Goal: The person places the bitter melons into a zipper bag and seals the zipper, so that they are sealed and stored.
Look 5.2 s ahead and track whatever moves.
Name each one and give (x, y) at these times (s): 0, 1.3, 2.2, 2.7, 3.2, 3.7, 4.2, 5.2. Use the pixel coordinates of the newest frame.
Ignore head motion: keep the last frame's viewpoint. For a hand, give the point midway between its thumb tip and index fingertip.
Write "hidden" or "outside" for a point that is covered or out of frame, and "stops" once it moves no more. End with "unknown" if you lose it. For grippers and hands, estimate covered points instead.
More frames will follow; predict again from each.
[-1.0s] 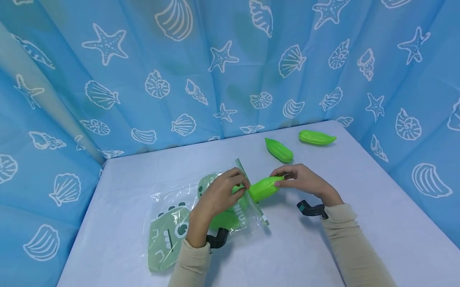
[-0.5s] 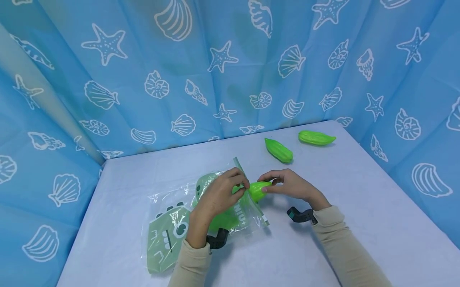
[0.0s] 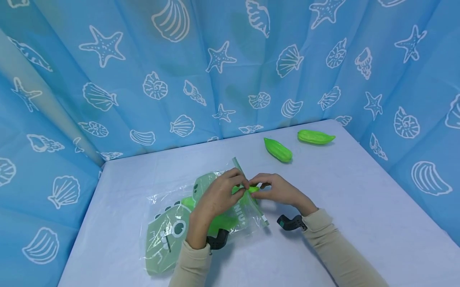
green bitter melon: (278, 150) (278, 150) (279, 148) (279, 148) (284, 144) (283, 146) (275, 157) (257, 177)
right hand: (251, 189) (285, 149) (286, 154) (286, 154) (292, 149) (293, 149) (287, 158) (266, 174)

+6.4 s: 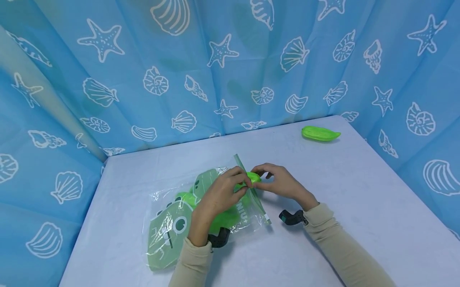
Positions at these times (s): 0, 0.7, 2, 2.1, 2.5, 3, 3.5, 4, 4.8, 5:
green bitter melon: (243, 179) (233, 183) hidden hidden hidden hidden hidden hidden hidden hidden
green bitter melon: (320, 133) (320, 133) (320, 133) (320, 133) (320, 133) (319, 134) (319, 133) (312, 139) (284, 148) (281, 150)
right hand: (254, 178) (249, 178) (295, 145) (302, 142) (323, 136) (328, 136) (325, 139) (321, 143) (296, 149) (295, 150)

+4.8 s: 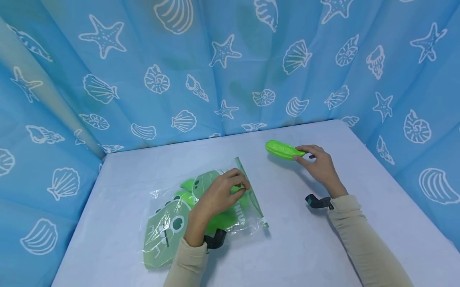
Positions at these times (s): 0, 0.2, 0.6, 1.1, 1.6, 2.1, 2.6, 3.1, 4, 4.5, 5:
green bitter melon: (284, 151) (282, 152) (277, 156) (271, 174) (265, 181) (259, 186) (254, 189) (248, 194) hidden hidden hidden
right hand: (296, 152) (294, 153) (290, 157) (285, 166) (278, 172) (270, 178) (265, 181) (257, 187) (248, 195) (248, 192) (260, 174)

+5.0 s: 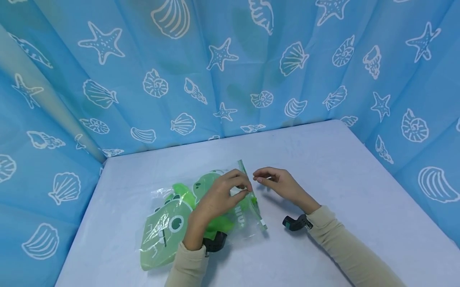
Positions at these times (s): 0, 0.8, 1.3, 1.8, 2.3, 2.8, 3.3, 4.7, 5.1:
clear zipper bag with green dinosaur print: (200, 218) (240, 208) (234, 196) (235, 177) (240, 168) (236, 173) (230, 175) (225, 179) (227, 179)
green bitter melon: hidden (241, 191) (251, 186) (235, 187) (232, 176) (224, 178) (216, 180) stops
green bitter melon: hidden (262, 210) (247, 203) (261, 180) (263, 180) (260, 188) (251, 193) (244, 196) (246, 195)
left hand: (252, 190) (232, 188) (217, 163) (189, 170) (184, 159) (171, 158) stops
right hand: (259, 175) (272, 159) (275, 150) (285, 127) (295, 126) (311, 122) (237, 152) (191, 158) (200, 155)

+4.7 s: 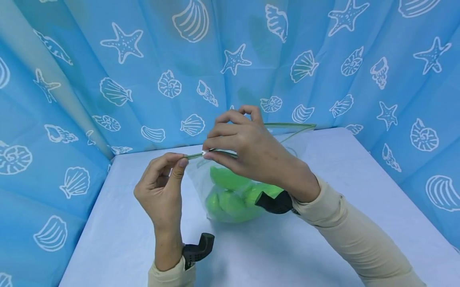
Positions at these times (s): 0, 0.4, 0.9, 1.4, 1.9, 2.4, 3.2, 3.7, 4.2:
right hand: (211, 155) (220, 153) (230, 151) (237, 151) (246, 147) (246, 148) (258, 146) (261, 147) (267, 147)

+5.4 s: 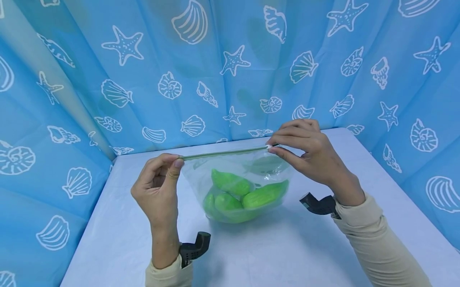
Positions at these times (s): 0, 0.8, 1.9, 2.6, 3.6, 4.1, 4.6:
green bitter melon: (264, 195) (266, 199) (265, 202) (263, 203) (264, 198) (262, 210) (262, 195)
left hand: (185, 158) (184, 157) (181, 157) (180, 157) (182, 159) (181, 156) (175, 166)
right hand: (273, 151) (282, 147) (295, 148) (296, 151) unknown

